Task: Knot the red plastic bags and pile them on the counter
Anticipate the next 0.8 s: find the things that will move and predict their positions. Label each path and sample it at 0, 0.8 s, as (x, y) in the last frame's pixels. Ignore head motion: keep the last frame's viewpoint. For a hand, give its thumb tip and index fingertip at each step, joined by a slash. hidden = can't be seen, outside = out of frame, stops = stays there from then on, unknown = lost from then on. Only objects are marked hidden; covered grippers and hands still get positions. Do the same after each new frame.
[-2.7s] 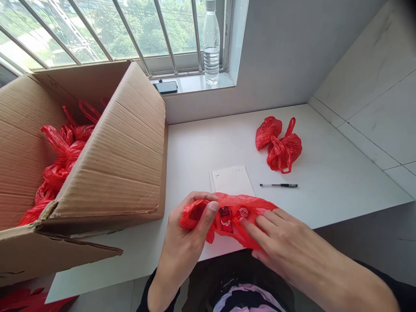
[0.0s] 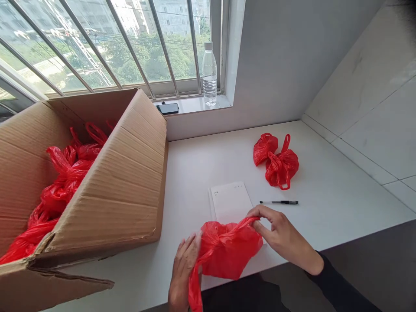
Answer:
red plastic bag: (226, 249) (220, 240)
left hand: (196, 268)/(200, 242) (223, 249)/(226, 227)
right hand: (251, 222)/(251, 228) (237, 239)/(231, 218)

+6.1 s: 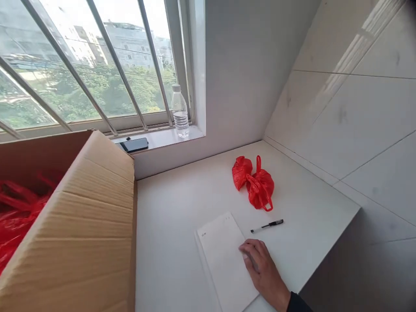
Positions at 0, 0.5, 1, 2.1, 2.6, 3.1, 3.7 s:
red plastic bag: (241, 172) (241, 172) (250, 212) (230, 309) (231, 301) (247, 295) (250, 296)
right hand: (247, 256)/(239, 252) (246, 177)/(248, 172) (259, 196)/(252, 198) (251, 284)/(250, 275) (260, 277)/(252, 258) (263, 269)/(271, 275) (281, 301)/(276, 284)

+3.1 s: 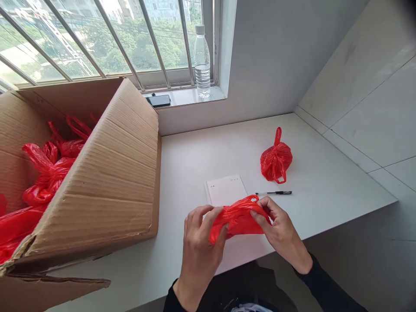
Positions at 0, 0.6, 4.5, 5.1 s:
red plastic bag: (235, 220) (236, 215) (231, 234) (230, 228)
left hand: (220, 225)/(218, 212) (207, 229)/(209, 216) (216, 227)/(219, 215) (214, 244)/(201, 226)
right hand: (254, 209)/(260, 216) (262, 226)/(260, 210) (252, 214)/(248, 223) (297, 229)/(303, 190)

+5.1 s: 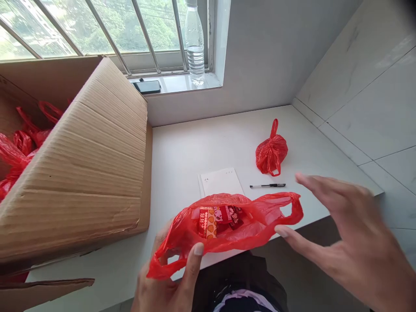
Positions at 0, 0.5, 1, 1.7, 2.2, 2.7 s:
red plastic bag: (221, 224) (223, 247) (209, 241) (215, 241) (215, 235) (213, 227)
left hand: (202, 242)/(191, 222) (177, 226)/(207, 229) (252, 241)/(249, 255) (209, 229)/(228, 213) (197, 225)/(204, 205) (211, 240)/(213, 215)
right hand: (289, 223)/(298, 184) (294, 225)/(291, 229) (237, 251)/(221, 230) (226, 196)/(209, 206) (224, 204)/(216, 210) (228, 217)/(216, 201)

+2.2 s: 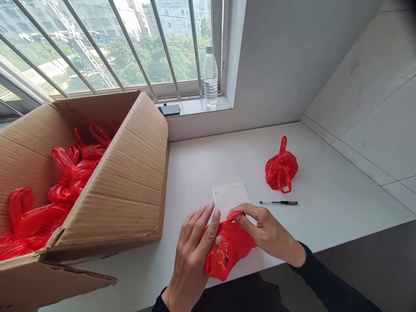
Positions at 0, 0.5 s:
left hand: (210, 235)/(218, 215) (223, 253)/(224, 227)
right hand: (236, 215)/(228, 221) (239, 230)/(228, 213)

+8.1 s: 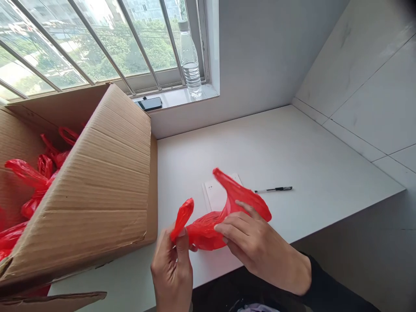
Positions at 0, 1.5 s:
red plastic bag: (214, 227) (207, 234)
left hand: (184, 231)/(189, 223) (176, 226)/(182, 214)
right hand: (233, 238)/(218, 236) (214, 229)/(207, 233)

